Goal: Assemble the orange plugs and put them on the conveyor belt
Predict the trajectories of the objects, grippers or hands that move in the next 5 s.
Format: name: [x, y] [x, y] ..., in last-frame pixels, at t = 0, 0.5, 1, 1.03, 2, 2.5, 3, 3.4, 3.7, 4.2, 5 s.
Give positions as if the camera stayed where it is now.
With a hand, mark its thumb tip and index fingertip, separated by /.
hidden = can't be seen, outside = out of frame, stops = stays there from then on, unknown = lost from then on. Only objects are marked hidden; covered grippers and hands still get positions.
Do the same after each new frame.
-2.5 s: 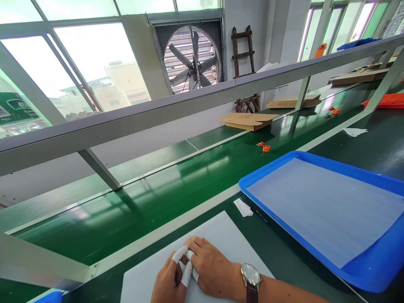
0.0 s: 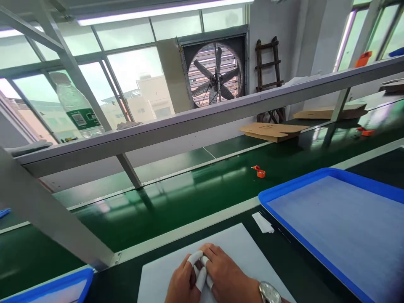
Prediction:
orange plug: [259, 173] [259, 173] [259, 173] [259, 173] [259, 173] [252, 175] [244, 225] [198, 274] [183, 267] [185, 268] [189, 271]
left hand: [199, 273]/[202, 266] [199, 268]/[200, 262] [198, 266]/[198, 261] [198, 267]/[198, 261] [213, 209]/[209, 207] [236, 186]/[231, 185] [213, 242]/[207, 224] [187, 276]/[189, 256] [187, 280]/[190, 258] [192, 282]/[192, 259] [192, 284]/[197, 271]
right hand: [208, 279]/[197, 264] [209, 280]/[201, 264] [212, 272]/[203, 266] [213, 270]/[203, 265] [210, 261]/[206, 255] [206, 259]/[204, 251] [211, 249]/[207, 248] [200, 260]/[199, 265] [198, 274]/[196, 266] [202, 269]/[196, 263] [205, 280]/[199, 279]

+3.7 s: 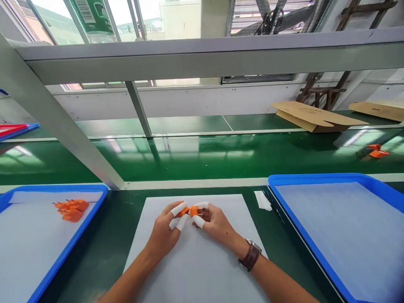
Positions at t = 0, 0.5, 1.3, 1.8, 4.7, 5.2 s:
orange plug: [189, 211] [188, 212] [189, 214] [184, 205] [56, 223] [56, 223]
left hand: [181, 218]/[187, 204] [186, 220]/[189, 206] [185, 222]/[192, 215] [185, 212]/[184, 204] [186, 218]/[181, 226] [187, 218]/[182, 222]
right hand: [193, 217]/[191, 211] [196, 215]/[192, 209] [197, 222]/[192, 220] [202, 202]/[197, 211] unknown

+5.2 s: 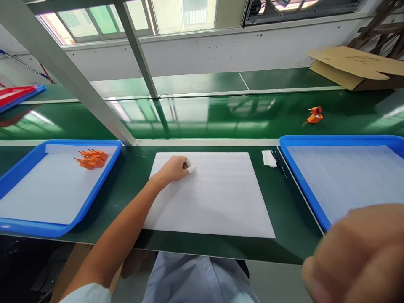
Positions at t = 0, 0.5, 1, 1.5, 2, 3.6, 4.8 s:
orange plug: [315, 115] [315, 115] [315, 115] [315, 115] [315, 115] [283, 100] [193, 152]
left hand: [193, 167]/[188, 170] [193, 169]/[189, 172] [181, 174]/[187, 177] [180, 179]/[193, 180] [191, 174]/[201, 170] [252, 116]/[246, 115] [188, 164]/[188, 158]

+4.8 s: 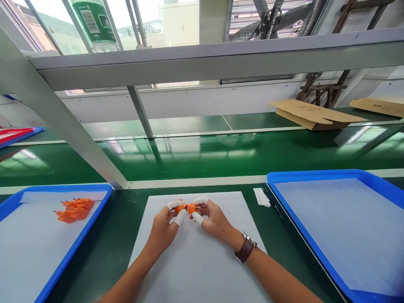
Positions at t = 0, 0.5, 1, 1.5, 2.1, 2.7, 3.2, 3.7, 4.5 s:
left hand: [183, 212]/[183, 204] [182, 212]/[183, 208] [182, 219]/[188, 207] [181, 219]/[190, 210] [188, 216]/[189, 205] [183, 219]/[191, 209] stops
right hand: [194, 215]/[192, 205] [189, 219]/[187, 210] [194, 216]/[189, 211] [193, 217]/[188, 214] [194, 208]/[192, 205] [193, 215]/[190, 212] stops

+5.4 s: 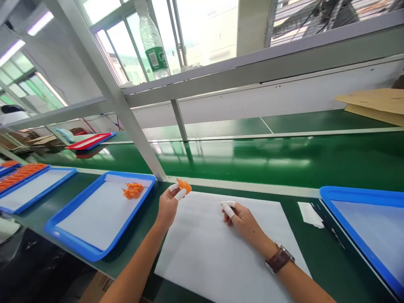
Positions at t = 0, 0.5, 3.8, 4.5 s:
orange plug: [184, 186] [114, 196] hidden hidden
left hand: [183, 190]/[181, 184] [120, 195]/[116, 193] [229, 192]/[231, 189] [226, 186]/[226, 188]

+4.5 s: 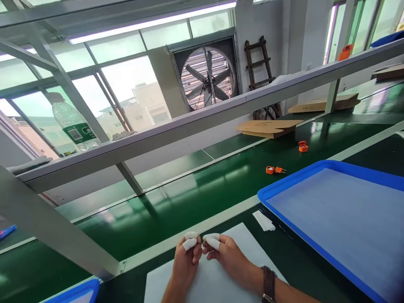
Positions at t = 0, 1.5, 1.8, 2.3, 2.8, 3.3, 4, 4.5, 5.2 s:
orange plug: [275, 170] [275, 170] [275, 170] [275, 170] [275, 170] [242, 186] [197, 277] [188, 279] [185, 286]
left hand: [197, 240]/[198, 241] [220, 261]/[221, 280] [217, 259]/[219, 281] [198, 232]/[202, 238] [220, 211]/[217, 204] [234, 195]/[230, 187] [202, 286]/[198, 261] [196, 285]/[198, 264] [194, 281]/[192, 275]
right hand: [207, 239]/[204, 245] [203, 248]/[199, 251] [210, 254]/[204, 256] [212, 258]/[207, 259] [213, 258]/[211, 260] [216, 262]/[212, 259] [204, 270]/[201, 264] [204, 276]/[199, 268] [201, 285]/[198, 278]

